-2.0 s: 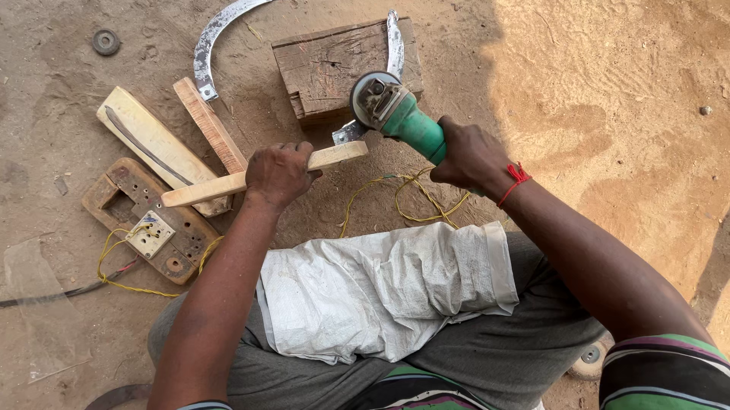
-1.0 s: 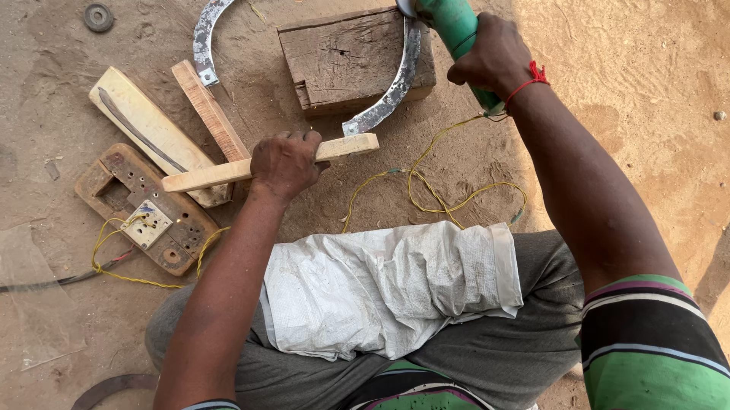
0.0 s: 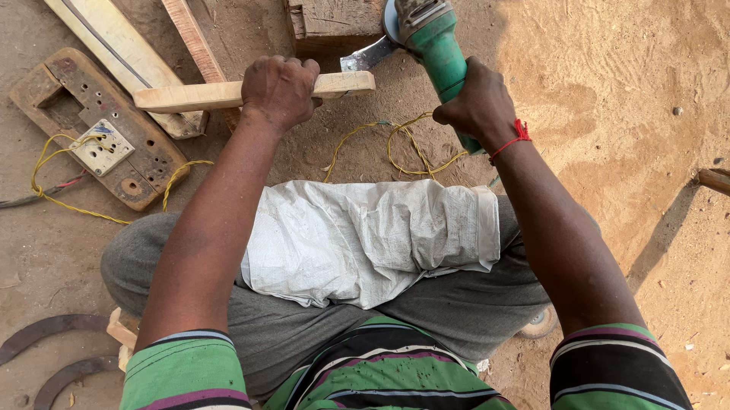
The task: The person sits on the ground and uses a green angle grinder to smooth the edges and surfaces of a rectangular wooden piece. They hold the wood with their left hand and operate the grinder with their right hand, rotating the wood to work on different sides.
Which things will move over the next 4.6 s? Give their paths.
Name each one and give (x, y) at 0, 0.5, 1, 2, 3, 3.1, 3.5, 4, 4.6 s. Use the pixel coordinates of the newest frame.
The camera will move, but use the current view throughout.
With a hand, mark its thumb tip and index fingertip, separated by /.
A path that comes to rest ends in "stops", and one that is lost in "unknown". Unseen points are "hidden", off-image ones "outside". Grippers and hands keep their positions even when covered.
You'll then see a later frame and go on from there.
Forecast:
green angle grinder: (439, 55) (426, 66) (459, 30) (469, 10) (560, 18) (547, 30) (491, 32) (467, 46) (489, 53)
wooden piece with curved blade: (257, 92) (258, 92) (257, 95) (257, 94) (315, 116) (332, 140) (360, 191) (374, 192) (391, 196)
left hand: (314, 88)/(300, 82) (310, 87)/(301, 81) (310, 89)/(300, 84) (317, 101)/(299, 87) (309, 99)/(333, 119) (333, 131)/(342, 137) (389, 206)/(344, 164) (390, 199)/(358, 167) (413, 200)/(375, 170)
right hand: (441, 114)/(463, 79) (428, 128)/(446, 92) (465, 89)/(484, 49) (477, 67)/(495, 22) (517, 80)/(531, 54) (510, 86)/(523, 60) (475, 91)/(494, 70) (462, 104)/(487, 49) (471, 93)/(501, 48)

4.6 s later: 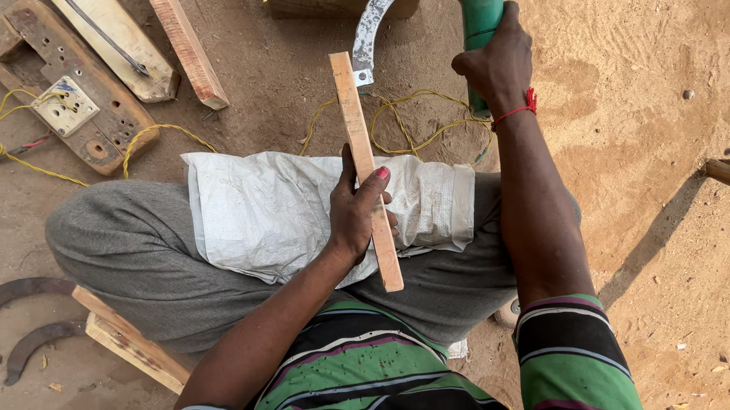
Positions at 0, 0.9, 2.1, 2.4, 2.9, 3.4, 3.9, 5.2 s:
green angle grinder: (481, 19) (439, 49) (410, 55) (409, 55) (405, 58) (417, 50) (419, 52) (423, 33)
wooden piece with curved blade: (365, 169) (324, 151) (300, 134) (295, 135) (298, 139) (317, 163) (330, 177) (333, 191)
left hand: (384, 172)/(351, 142) (340, 164)/(334, 142) (313, 148)/(313, 136) (308, 147)/(309, 138) (310, 151)/(310, 139) (331, 169)/(332, 161) (345, 184)/(347, 177) (348, 195)/(332, 161)
right hand: (462, 64)/(494, 14) (435, 97)/(450, 46) (418, 106)/(428, 54) (417, 107)/(428, 55) (416, 107)/(426, 55) (416, 105)/(430, 55) (415, 102)/(430, 58) (425, 87)/(447, 44)

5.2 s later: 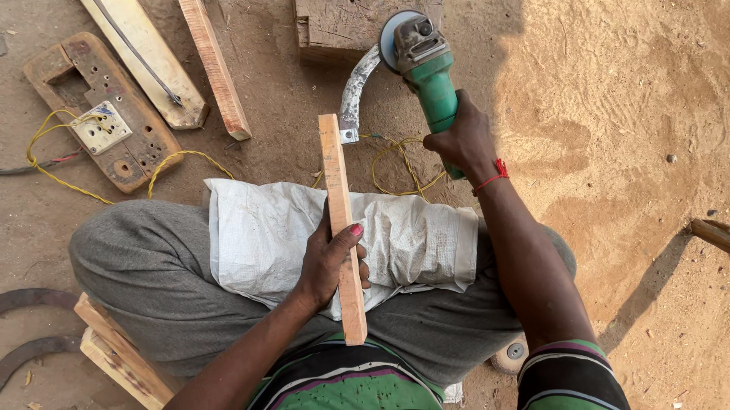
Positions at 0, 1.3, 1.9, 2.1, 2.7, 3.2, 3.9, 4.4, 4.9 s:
green angle grinder: (432, 89) (415, 105) (423, 105) (416, 113) (411, 105) (424, 95) (453, 71) (397, 119) (410, 101)
wooden piece with curved blade: (341, 225) (314, 177) (323, 194) (325, 202) (335, 223) (343, 229) (342, 231) (299, 211) (313, 221)
left hand: (356, 231)/(342, 197) (325, 212)/(310, 152) (336, 221)/(335, 189) (339, 227)/(339, 200) (350, 240)/(349, 216) (359, 247)/(357, 222) (359, 253)/(350, 209) (308, 236)/(314, 212) (322, 241)/(330, 227)
right hand: (432, 136)/(453, 100) (419, 158)/(432, 114) (422, 158)/(434, 118) (422, 160)/(433, 120) (417, 155)/(431, 117) (421, 150)/(440, 112) (435, 126)/(458, 92) (412, 170)/(416, 128) (410, 160)/(423, 120)

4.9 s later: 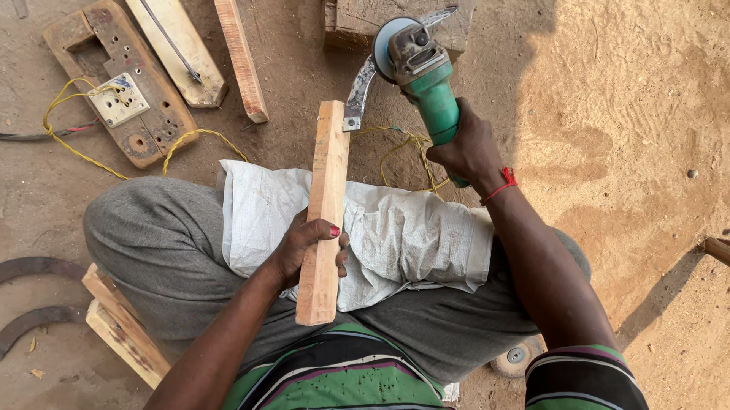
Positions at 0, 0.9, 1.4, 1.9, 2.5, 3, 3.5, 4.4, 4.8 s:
green angle grinder: (431, 96) (413, 104) (528, 63) (483, 61) (418, 80) (403, 92) (459, 38) (458, 59) (473, 44)
wooden piece with curved blade: (325, 211) (332, 225) (311, 208) (143, 51) (153, 39) (149, 40) (149, 40) (144, 32) (146, 41)
left hand: (333, 231)/(340, 218) (342, 245)/(347, 231) (283, 260)/(290, 169) (171, 35)/(143, 20) (174, 22)/(164, 20) (172, 24)/(170, 28) (171, 26)/(170, 28) (173, 23)/(152, 16) (206, 50)/(161, 12)
right hand: (426, 156)/(443, 116) (424, 153)/(440, 115) (490, 110)/(507, 90) (460, 115)/(479, 86) (408, 136)/(427, 100) (397, 149)/(418, 115) (445, 87)/(473, 43) (451, 119)/(474, 83) (460, 85)/(486, 43)

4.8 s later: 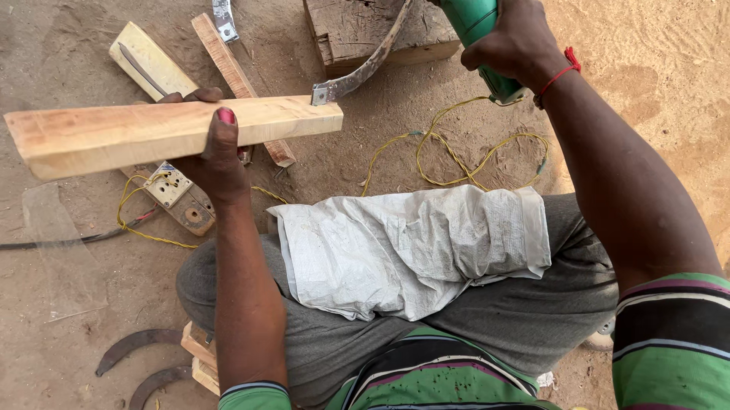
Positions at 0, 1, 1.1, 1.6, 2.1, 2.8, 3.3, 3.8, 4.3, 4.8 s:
green angle grinder: (474, 23) (446, 95) (453, 87) (483, 73) (508, 66) (455, 54) (492, 41) (446, 109) (489, 71) (508, 71)
wooden piece with curved blade: (182, 130) (354, 226) (358, 227) (359, 224) (238, 185) (183, 113) (302, 214) (379, 219) (382, 218) (261, 188)
left hand: (232, 120)/(188, 99) (378, 233)/(355, 226) (382, 233)/(358, 226) (384, 230)/(362, 225) (314, 164)/(262, 133) (218, 99)/(187, 97) (353, 200)/(303, 175) (398, 217)/(389, 228) (405, 220)/(391, 224) (344, 181)/(293, 144)
right hand: (473, 67)/(488, 17) (465, 150)/(466, 110) (466, 144)/(472, 102) (486, 133)/(502, 93) (495, 127)/(505, 97) (463, 111)/(474, 71) (487, 97)/(494, 58) (469, 162)/(467, 124) (492, 127)/(508, 93) (499, 133)/(510, 103)

